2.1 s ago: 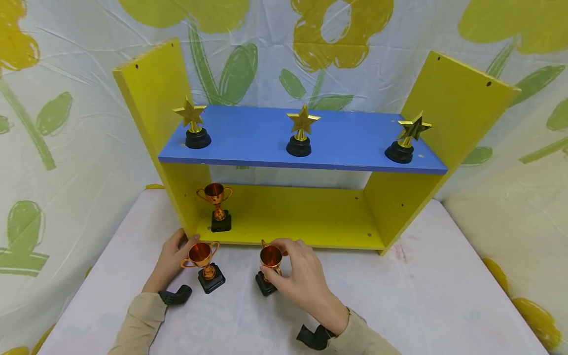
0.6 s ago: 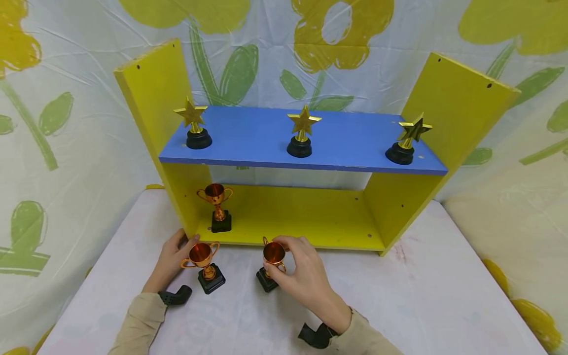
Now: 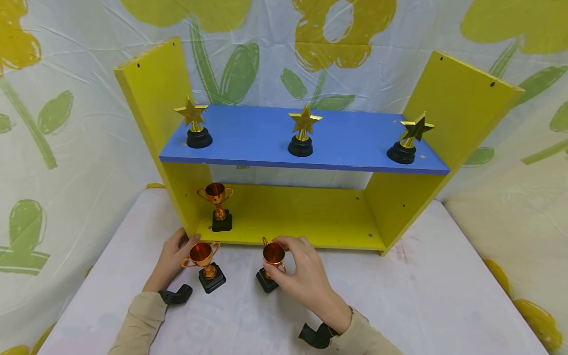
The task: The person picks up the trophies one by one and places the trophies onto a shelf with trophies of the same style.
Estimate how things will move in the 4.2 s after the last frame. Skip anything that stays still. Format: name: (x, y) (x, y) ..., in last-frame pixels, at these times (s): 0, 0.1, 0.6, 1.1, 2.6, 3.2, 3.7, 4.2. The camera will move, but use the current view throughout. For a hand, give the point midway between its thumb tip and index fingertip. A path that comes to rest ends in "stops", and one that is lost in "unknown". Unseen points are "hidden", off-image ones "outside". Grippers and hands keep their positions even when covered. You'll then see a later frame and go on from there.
bronze cup trophy with black base: (271, 265) (270, 266) (267, 270) (268, 269) (278, 257) (284, 252) (288, 247) (291, 243)
right hand: (277, 256) (277, 256) (274, 260) (274, 259) (285, 246) (291, 240) (298, 234) (301, 231)

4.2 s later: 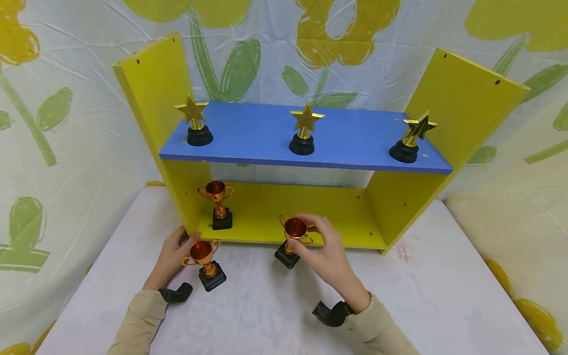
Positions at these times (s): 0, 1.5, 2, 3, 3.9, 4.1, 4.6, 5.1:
bronze cup trophy with black base: (292, 242) (291, 233) (291, 227) (290, 216) stops
right hand: (302, 230) (304, 221) (304, 214) (304, 203) (302, 201) (302, 201) (303, 201) (308, 198)

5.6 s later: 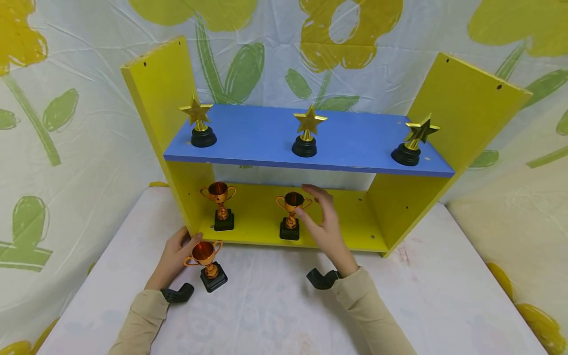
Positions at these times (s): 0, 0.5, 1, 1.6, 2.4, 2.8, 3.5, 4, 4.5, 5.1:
right hand: (309, 200) (307, 203) (306, 204) (307, 203) (298, 208) (293, 209) (278, 209) (264, 211) (252, 220) (237, 234)

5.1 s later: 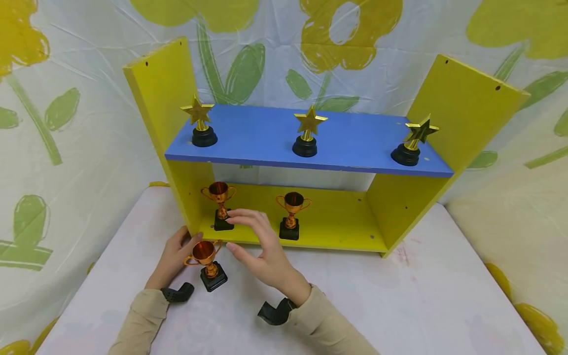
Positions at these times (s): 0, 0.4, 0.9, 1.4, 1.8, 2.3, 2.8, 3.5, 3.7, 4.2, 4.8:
right hand: (238, 234) (233, 238) (229, 241) (219, 253) (218, 254) (215, 256) (214, 258) (215, 263) (215, 263) (218, 267) (227, 266)

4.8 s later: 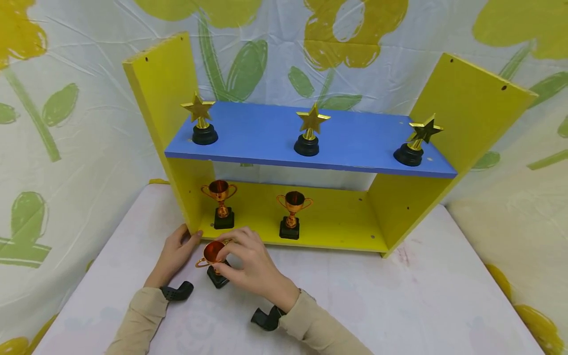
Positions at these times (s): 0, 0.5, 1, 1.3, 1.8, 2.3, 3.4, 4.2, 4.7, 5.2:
bronze cup trophy with black base: (217, 265) (224, 258) (234, 252) (239, 249) (244, 244) (247, 240) (263, 232) (270, 229) (268, 230) (257, 240)
right hand: (226, 265) (234, 257) (243, 250) (249, 245) (256, 240) (258, 237) (273, 227) (281, 223) (279, 224) (268, 232)

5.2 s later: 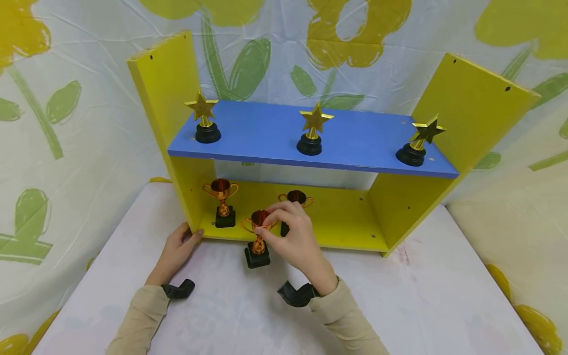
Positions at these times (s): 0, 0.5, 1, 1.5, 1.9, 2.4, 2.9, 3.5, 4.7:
bronze cup trophy with black base: (259, 239) (274, 229) (292, 221) (306, 218) (321, 214) (341, 209) (360, 209) (370, 215) hidden
right hand: (270, 231) (286, 222) (305, 214) (320, 210) (336, 205) (359, 199) (377, 194) (387, 200) unknown

